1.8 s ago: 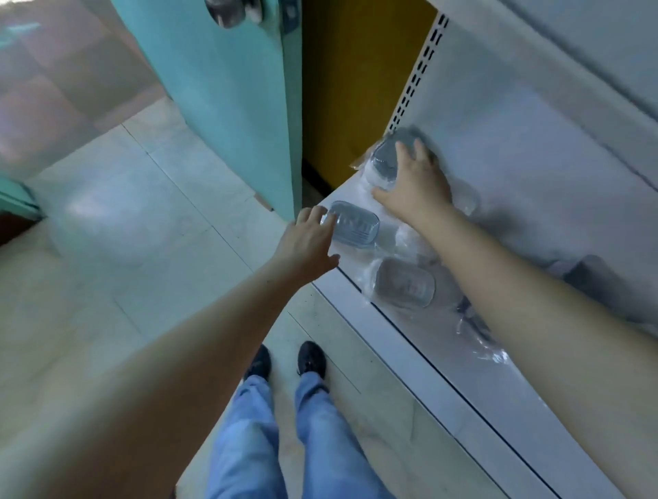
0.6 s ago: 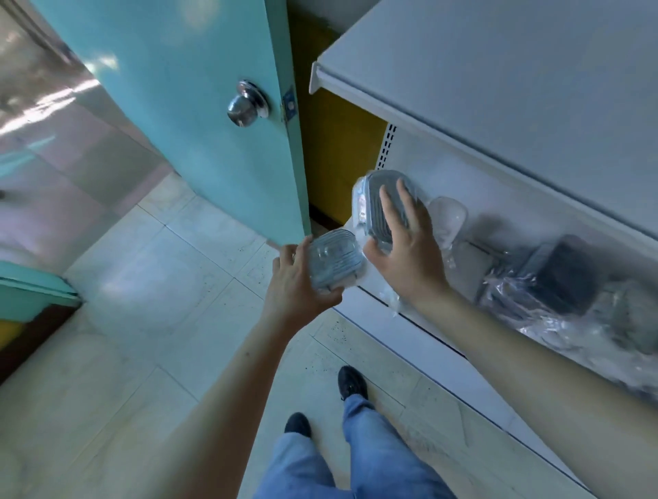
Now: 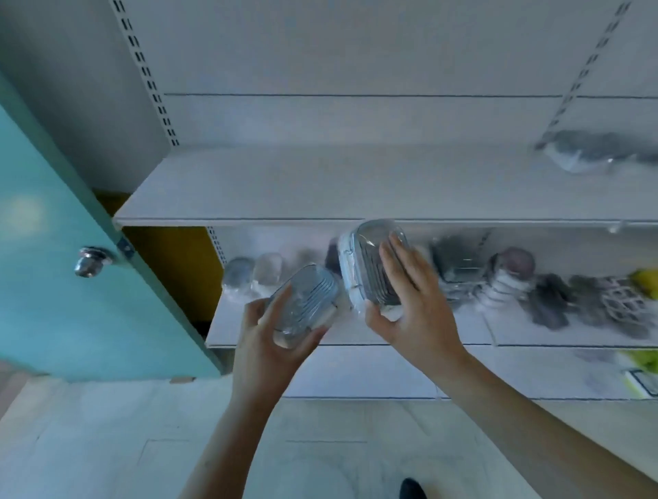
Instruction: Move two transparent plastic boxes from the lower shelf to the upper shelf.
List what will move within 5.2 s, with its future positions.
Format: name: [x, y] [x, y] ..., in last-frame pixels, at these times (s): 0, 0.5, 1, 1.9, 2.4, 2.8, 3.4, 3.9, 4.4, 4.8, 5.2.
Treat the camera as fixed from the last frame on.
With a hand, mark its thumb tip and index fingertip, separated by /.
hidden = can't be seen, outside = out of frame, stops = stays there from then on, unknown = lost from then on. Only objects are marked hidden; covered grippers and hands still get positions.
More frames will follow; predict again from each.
blue-gray lidded plastic box: [304, 303] [592, 200] [624, 128] [594, 131] [603, 136] stops
blue-gray lidded plastic box: [374, 264] outside outside [648, 132] outside outside stops
blue-gray lidded plastic box: [239, 275] [239, 275] [239, 275] [239, 275] [239, 275] [239, 275] [239, 275] [239, 275] [239, 275] [237, 271] [194, 287]
left hand: [324, 328]/[292, 284] [613, 214]/[563, 182] [650, 137]/[612, 117] [608, 158]/[567, 125] [634, 154]/[578, 117] [631, 182]/[584, 160] [448, 370]/[406, 343] [283, 360]/[256, 347] [218, 311]/[204, 308] [249, 280]/[232, 267] [207, 297]/[187, 283]
right hand: [368, 298]/[382, 245] outside outside [640, 160]/[654, 117] [655, 151]/outside [649, 104]/[636, 79] [432, 274]/[402, 239] [270, 280]/[267, 260] [239, 301]/[234, 288] [250, 309]/[248, 305] [225, 301]/[236, 283]

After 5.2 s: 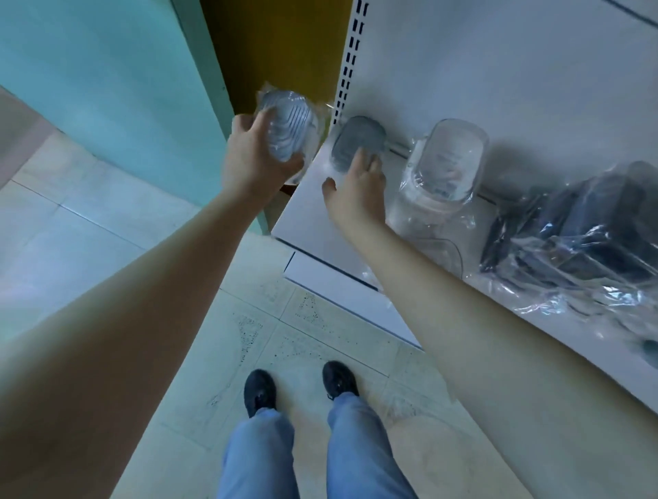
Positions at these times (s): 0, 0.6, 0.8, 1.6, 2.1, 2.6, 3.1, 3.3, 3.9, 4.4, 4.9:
blue-gray lidded plastic box: [287, 125] [240, 231] [237, 295] hidden hidden hidden hidden hidden hidden hidden hidden
blue-gray lidded plastic box: [358, 144] [329, 137] [363, 135] hidden hidden hidden hidden hidden hidden hidden hidden
left hand: [305, 158]/[276, 110] [255, 267]/[231, 213] [251, 360]/[236, 266] unknown
right hand: [331, 180]/[360, 152] [299, 160]/[346, 120] [311, 197]/[389, 101] unknown

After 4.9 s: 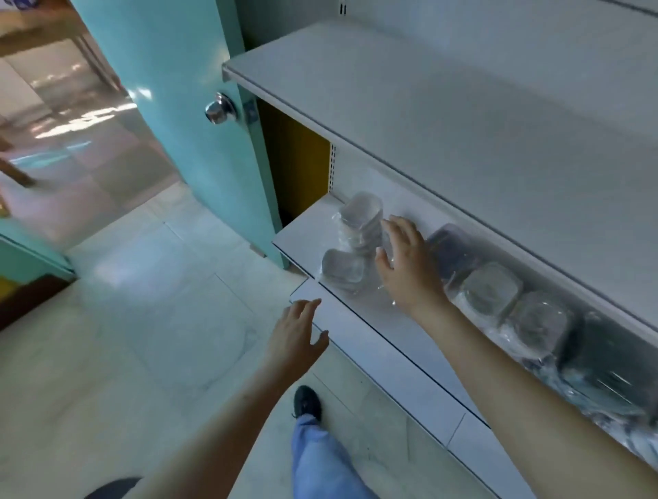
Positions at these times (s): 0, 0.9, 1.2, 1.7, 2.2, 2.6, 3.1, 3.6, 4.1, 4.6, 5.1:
clear lidded plastic box: [343, 269] [349, 265] [348, 262] [285, 265] [294, 258] outside outside outside outside outside outside
clear lidded plastic box: [361, 213] [361, 214] [371, 208] [337, 229] [441, 275] outside outside outside outside outside outside
left hand: [329, 331]/[318, 297] [338, 282]/[342, 242] [340, 280]/[342, 242] [278, 292]/[273, 240] [276, 303]/[296, 222] [645, 482]/outside outside outside outside outside outside
right hand: [380, 249]/[384, 223] [344, 229]/[367, 206] [352, 222]/[380, 202] [317, 256]/[341, 222] [389, 318]/[451, 278] outside outside outside outside outside outside

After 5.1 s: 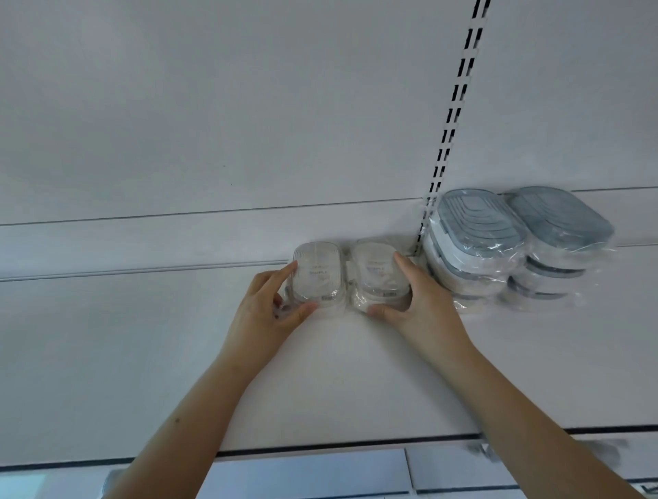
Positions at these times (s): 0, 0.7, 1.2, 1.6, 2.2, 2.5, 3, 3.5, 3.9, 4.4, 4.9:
clear lidded plastic box: [126, 409] [126, 409] [126, 409] [126, 409] [126, 409] [126, 409] [122, 403] [5, 472] outside outside [9, 389]
clear lidded plastic box: [124, 484] [124, 484] [124, 484] [124, 484] [124, 484] [132, 484] [137, 486] outside outside outside [143, 429]
left hand: [309, 302]/[292, 263] [301, 329]/[278, 283] [184, 492]/[197, 465] outside outside [106, 454]/[67, 446] [127, 420]/[104, 416] outside outside outside outside
right hand: [365, 308]/[395, 252] [363, 317]/[399, 255] [167, 386]/[188, 318] outside outside/[112, 475] outside/[146, 450] outside/[150, 461] outside/[91, 492] outside outside [108, 490]/[182, 414]

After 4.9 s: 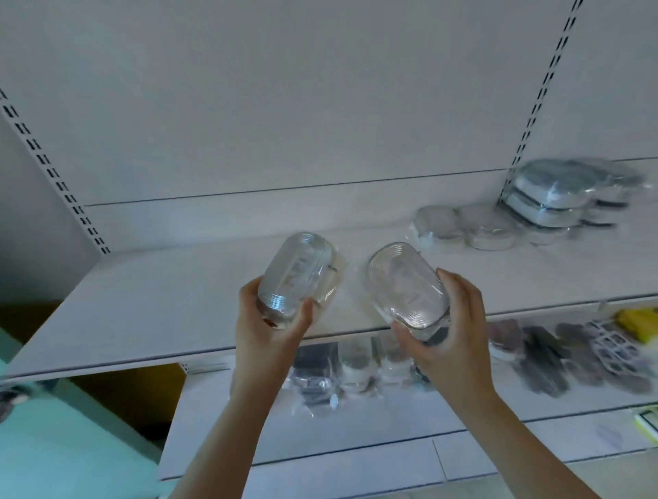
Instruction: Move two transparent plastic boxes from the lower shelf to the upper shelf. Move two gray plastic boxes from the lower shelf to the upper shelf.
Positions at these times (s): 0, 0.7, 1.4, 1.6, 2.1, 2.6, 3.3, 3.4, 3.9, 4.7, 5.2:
clear lidded plastic box: [298, 278] [386, 215] [432, 207] [446, 210] [443, 207] [441, 216] stops
clear lidded plastic box: [407, 287] [467, 207] [487, 203] [491, 203] [487, 203] [489, 213] stops
clear lidded plastic box: hidden hidden hidden hidden hidden hidden [203, 422] [203, 422] [234, 387] [185, 436] [167, 470]
clear lidded plastic box: hidden hidden hidden hidden hidden hidden hidden hidden hidden [223, 395] [244, 391]
left hand: [311, 302]/[276, 279] [411, 233]/[371, 219] [459, 209]/[407, 211] [483, 222]/[417, 192] [468, 230]/[423, 195] [448, 255]/[411, 222] outside/[273, 468] outside/[242, 482] [212, 494]/[208, 472] [181, 431]/[191, 434] [168, 465]/[170, 463]
right hand: [393, 324]/[435, 273] [454, 231]/[489, 202] [474, 222]/[512, 195] [477, 229]/[523, 192] [478, 227]/[516, 195] [473, 218]/[504, 193] [277, 374]/[294, 344] [249, 403]/[265, 377] [223, 409]/[243, 375] [182, 467]/[208, 413] [234, 406]/[256, 377]

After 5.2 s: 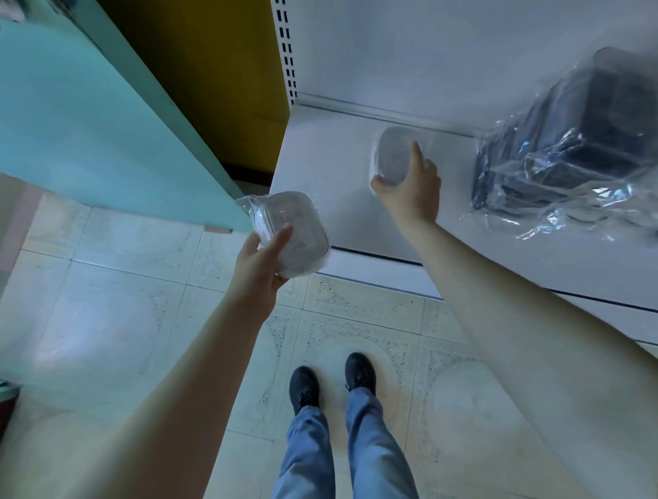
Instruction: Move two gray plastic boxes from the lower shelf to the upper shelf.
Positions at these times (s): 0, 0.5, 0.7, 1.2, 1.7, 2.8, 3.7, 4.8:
clear lidded plastic box: [291, 234] [282, 323] hidden hidden hidden hidden hidden hidden
clear lidded plastic box: [398, 159] [576, 266] hidden hidden hidden hidden hidden hidden
dark gray plastic box: [617, 111] [617, 111] [617, 111] [617, 111] [617, 111] [617, 111] [617, 111] [631, 110]
left hand: [293, 229]/[287, 224] [259, 327]/[270, 234] unknown
right hand: [376, 177]/[416, 143] [474, 354]/[648, 191] unknown

